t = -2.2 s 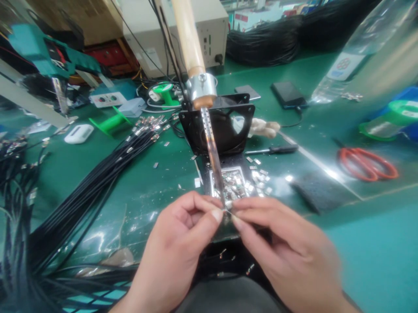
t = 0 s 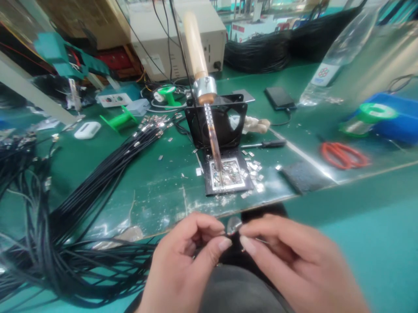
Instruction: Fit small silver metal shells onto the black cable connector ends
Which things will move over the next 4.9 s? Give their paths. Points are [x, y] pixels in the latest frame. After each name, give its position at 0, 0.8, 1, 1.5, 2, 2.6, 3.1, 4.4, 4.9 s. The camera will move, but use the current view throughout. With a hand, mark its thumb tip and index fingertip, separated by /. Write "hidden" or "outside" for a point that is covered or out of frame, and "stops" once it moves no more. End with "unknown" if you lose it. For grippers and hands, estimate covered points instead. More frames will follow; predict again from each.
black cable with silver metal connector end: [235, 237] [236, 242] [237, 242] [236, 242] [231, 239] [237, 247] [239, 239] [240, 250] [240, 252]
left hand: [228, 235]/[223, 236] [223, 243]/[233, 253] [221, 241]/[233, 253] [224, 242]/[233, 251] [225, 240]/[229, 245] [223, 246]/[235, 255] [220, 245]/[240, 245] [224, 247]/[229, 250] [227, 248]/[235, 254]
right hand: [243, 236]/[236, 239] [246, 242]/[241, 248] [248, 242]/[244, 251] [246, 238]/[243, 249] [247, 253]/[235, 246] [251, 243]/[237, 246] [243, 236]/[236, 246] [247, 257]/[246, 255] [247, 258]/[247, 256]

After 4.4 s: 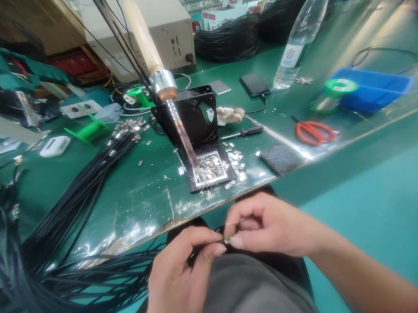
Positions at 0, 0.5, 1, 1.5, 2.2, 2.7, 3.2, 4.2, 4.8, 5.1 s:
black cable with silver metal connector end: [226, 242] [226, 244] [230, 251] [225, 241] [221, 234] [221, 233] [224, 234] [222, 238] stops
left hand: [213, 241]/[217, 244] [215, 242]/[222, 246] [217, 248]/[228, 254] [216, 244]/[223, 249] [214, 237]/[219, 238] [214, 239]/[220, 230] [223, 238]/[224, 236] [214, 247]/[221, 251] [213, 243]/[222, 256] [210, 249]/[222, 252]
right hand: [231, 247]/[231, 245] [232, 248]/[233, 245] [235, 257]/[237, 255] [234, 241]/[230, 248] [237, 241]/[228, 245] [233, 229]/[226, 228] [225, 227]/[233, 243] [218, 232]/[242, 248] [218, 234]/[245, 248] [226, 213]/[231, 240]

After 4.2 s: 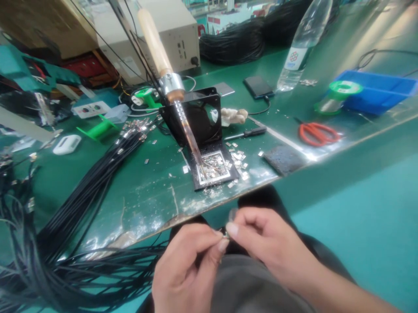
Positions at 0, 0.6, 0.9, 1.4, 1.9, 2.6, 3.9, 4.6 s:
left hand: [217, 242]/[224, 246] [216, 239]/[224, 250] [212, 244]/[225, 247] [217, 234]/[219, 240] [223, 239]/[225, 247] [214, 229]/[216, 251] [221, 241]/[223, 252] [220, 238]/[213, 253]
right hand: [221, 227]/[244, 244] [221, 229]/[247, 244] [229, 210]/[233, 236] [244, 269]/[253, 290] [238, 230]/[242, 246] [229, 222]/[245, 249] [230, 228]/[246, 253] [228, 229]/[241, 255]

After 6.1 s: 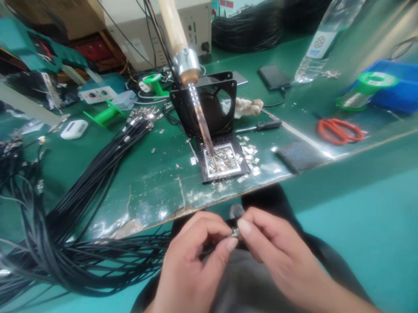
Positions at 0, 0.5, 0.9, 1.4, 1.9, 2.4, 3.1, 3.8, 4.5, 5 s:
black cable with silver metal connector end: [234, 233] [235, 233] [235, 233] [235, 231] [236, 229] [236, 231] [236, 230] [235, 232] [240, 249] [239, 246]
left hand: [233, 237]/[233, 243] [226, 241]/[238, 246] [229, 250]/[232, 244] [241, 240]/[232, 238] [238, 231]/[234, 245] [232, 235]/[238, 243] [227, 234]/[236, 237] [224, 237]/[229, 240] [228, 244]/[236, 263] [228, 244]/[235, 258]
right hand: [237, 219]/[257, 248] [237, 218]/[255, 249] [235, 217]/[253, 248] [239, 217]/[256, 248] [238, 216]/[250, 244] [237, 217]/[256, 246] [234, 215]/[254, 246] [241, 221]/[233, 223] [243, 244]/[240, 258] [268, 247]/[258, 261]

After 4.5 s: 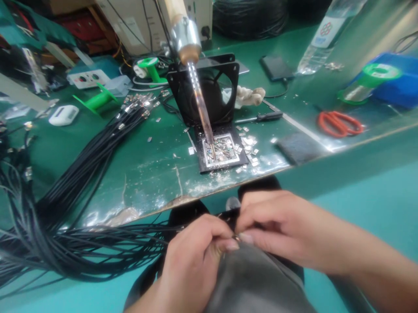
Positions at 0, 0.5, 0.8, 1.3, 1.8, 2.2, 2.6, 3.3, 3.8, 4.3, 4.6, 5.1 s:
black cable with silver metal connector end: [236, 237] [235, 234] [233, 224] [229, 214] [228, 214] [229, 218] [230, 220] [232, 223] [236, 225] [229, 227] [231, 231] [232, 229]
left hand: [225, 232]/[232, 249] [224, 232]/[231, 245] [230, 227]/[240, 231] [224, 221]/[230, 226] [223, 222]/[227, 230] [222, 226]/[229, 232] [223, 227]/[230, 237] [226, 229]/[233, 234] [226, 227]/[233, 237] [237, 237]/[233, 238] [241, 234]/[229, 249] [230, 232]/[233, 248]
right hand: [239, 232]/[236, 245] [263, 235]/[253, 248] [251, 228]/[242, 235] [235, 208]/[236, 223] [239, 217]/[231, 217] [237, 216]/[230, 220] [235, 216]/[229, 221] [236, 218]/[231, 223] [240, 226]/[235, 225] [235, 223]/[234, 238] stops

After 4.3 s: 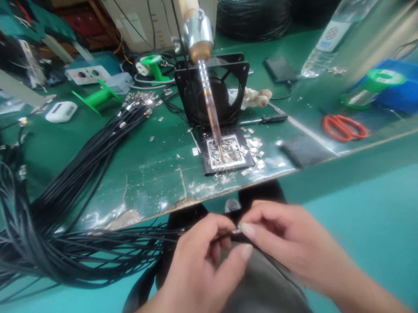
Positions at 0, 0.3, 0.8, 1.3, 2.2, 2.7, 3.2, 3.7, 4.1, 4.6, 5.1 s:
black cable with silver metal connector end: [236, 231] [238, 236] [240, 234] [240, 226] [243, 222] [244, 225] [241, 226] [238, 223] [238, 223] stops
left hand: [244, 242]/[239, 242] [248, 238]/[236, 254] [237, 237]/[240, 253] [232, 234]/[240, 245] [236, 233]/[247, 232] [238, 235]/[246, 247] [239, 228]/[240, 248] [234, 221]/[231, 236] [236, 220]/[231, 234] stops
right hand: [242, 227]/[241, 243] [242, 228]/[241, 248] [242, 229]/[242, 245] [249, 218]/[243, 223] [252, 226]/[246, 235] [248, 227]/[252, 245] [242, 218]/[244, 239] [241, 217]/[244, 238] [240, 217]/[243, 238] [241, 215]/[242, 236] [242, 214]/[244, 233]

